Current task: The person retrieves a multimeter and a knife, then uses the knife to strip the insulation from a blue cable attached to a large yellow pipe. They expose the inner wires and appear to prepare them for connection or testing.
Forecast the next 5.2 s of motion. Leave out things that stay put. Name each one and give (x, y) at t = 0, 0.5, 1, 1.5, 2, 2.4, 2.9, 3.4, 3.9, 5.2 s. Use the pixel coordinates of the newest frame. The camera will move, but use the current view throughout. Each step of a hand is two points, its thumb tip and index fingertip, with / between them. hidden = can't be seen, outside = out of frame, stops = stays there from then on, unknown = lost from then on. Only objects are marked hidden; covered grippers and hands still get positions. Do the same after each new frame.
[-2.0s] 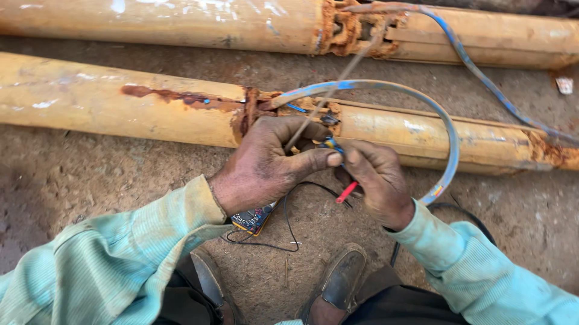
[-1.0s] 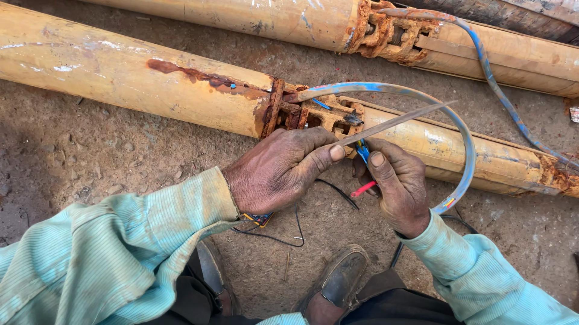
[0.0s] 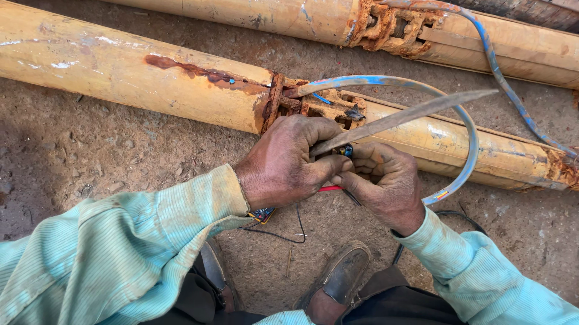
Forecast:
long steel knife: (385, 124) (308, 66) (324, 107) (292, 34) (322, 46) outside (288, 5) (350, 109) (360, 101) (323, 85)
flat blue pump cable: (473, 140) (490, 161) (484, 146) (483, 143) (502, 146) (516, 161) (460, 160) (457, 163) (457, 163) (451, 164)
red multimeter test probe: (331, 189) (291, 152) hidden hidden hidden hidden (332, 56) (336, 52) stops
left hand: (346, 165)/(341, 151) (307, 121)/(313, 104) (293, 135)/(285, 125) (322, 90)/(301, 92) (316, 151)/(293, 144) (301, 111)/(288, 114) (279, 51)/(277, 52) (322, 129)/(308, 124) (327, 124)/(320, 112) (295, 102)/(266, 105)
right hand: (342, 176)/(342, 149) (330, 182)/(313, 183) (315, 131)/(309, 122) (312, 144)/(306, 127) (334, 174)/(289, 215) (313, 179)/(296, 215) (333, 121)/(317, 119) (347, 117)/(328, 121) (346, 120)/(332, 121) (363, 123)/(341, 115)

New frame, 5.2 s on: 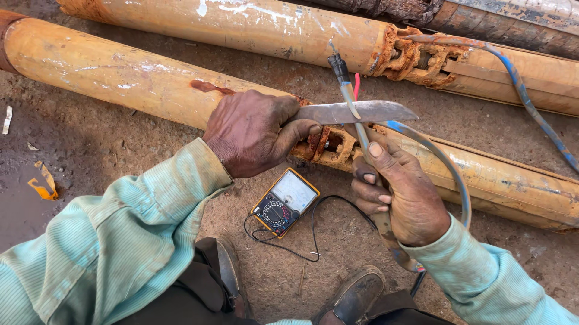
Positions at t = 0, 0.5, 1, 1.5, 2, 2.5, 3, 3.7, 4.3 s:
long steel knife: (342, 113) (369, 122) (340, 99) (367, 113) (359, 84) (361, 103) (292, 8) (307, 25) (270, 33)
flat blue pump cable: (464, 194) (464, 197) (464, 195) (466, 201) (468, 199) (464, 200) (468, 199) (463, 206) (457, 194)
red multimeter test probe: (356, 87) (346, 95) (355, 83) (345, 96) (360, 95) hidden hidden hidden hidden
left hand: (315, 128)/(289, 128) (334, 141)/(309, 144) (314, 112)/(289, 119) (336, 131)/(307, 127) (318, 106)/(295, 130) (315, 112)/(290, 106) (287, 64)/(274, 75) (300, 65)/(289, 73) (277, 75)/(276, 84)
right hand: (378, 149)/(359, 140) (368, 157)/(346, 141) (379, 152)/(354, 136) (371, 163)/(345, 146) (387, 160)/(357, 140) (383, 172)/(353, 152) (379, 184)/(350, 168) (362, 182)/(339, 173) (352, 183)/(335, 167)

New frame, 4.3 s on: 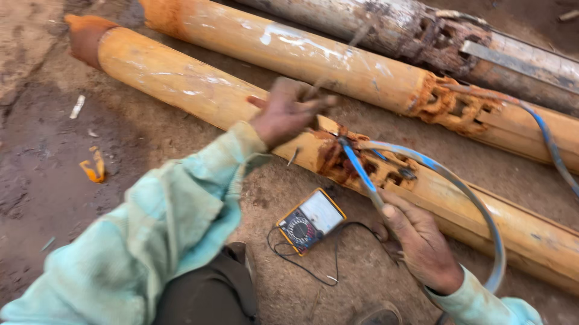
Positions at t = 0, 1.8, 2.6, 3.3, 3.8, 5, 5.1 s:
long steel knife: (333, 68) hidden (321, 95) (409, 91) (355, 103) (343, 103) (339, 103)
flat blue pump cable: (495, 235) hidden (486, 213) (493, 209) (463, 186) (469, 195) (470, 193)
red multimeter test probe: hidden hidden (373, 84) (392, 87) (342, 87) hidden hidden
left hand: (333, 103)/(328, 110) (356, 116)/(342, 106) (321, 117)/(315, 110) (376, 126)/(376, 92) (328, 125)/(312, 109) (304, 119)/(297, 94) (301, 119)/(295, 91)
right hand: (390, 210)/(371, 193) (313, 128)/(317, 125) (371, 105)/(360, 93) (386, 109)/(374, 95) (348, 113)/(338, 91) (351, 119)/(337, 115) (351, 122)/(336, 111)

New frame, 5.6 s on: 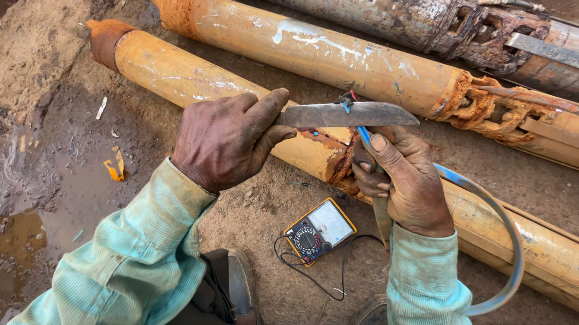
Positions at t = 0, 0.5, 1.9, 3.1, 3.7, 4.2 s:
long steel knife: (333, 115) (365, 115) (288, 59) (292, 66) (380, 90) (377, 140)
flat blue pump cable: (518, 248) (518, 250) (509, 251) (502, 253) (492, 254) (498, 261)
red multimeter test probe: (353, 96) hidden (325, 111) (325, 116) (344, 119) (331, 113)
left hand: (285, 137)/(277, 97) (301, 141)/(295, 122) (312, 100)/(307, 113) (275, 107)/(277, 97) (321, 128)/(312, 121) (319, 127)/(306, 111)
right hand: (379, 143)/(361, 135) (368, 149)/(350, 137) (326, 150)/(321, 121) (331, 149)/(325, 129) (333, 145)/(336, 122) (324, 141)/(319, 132)

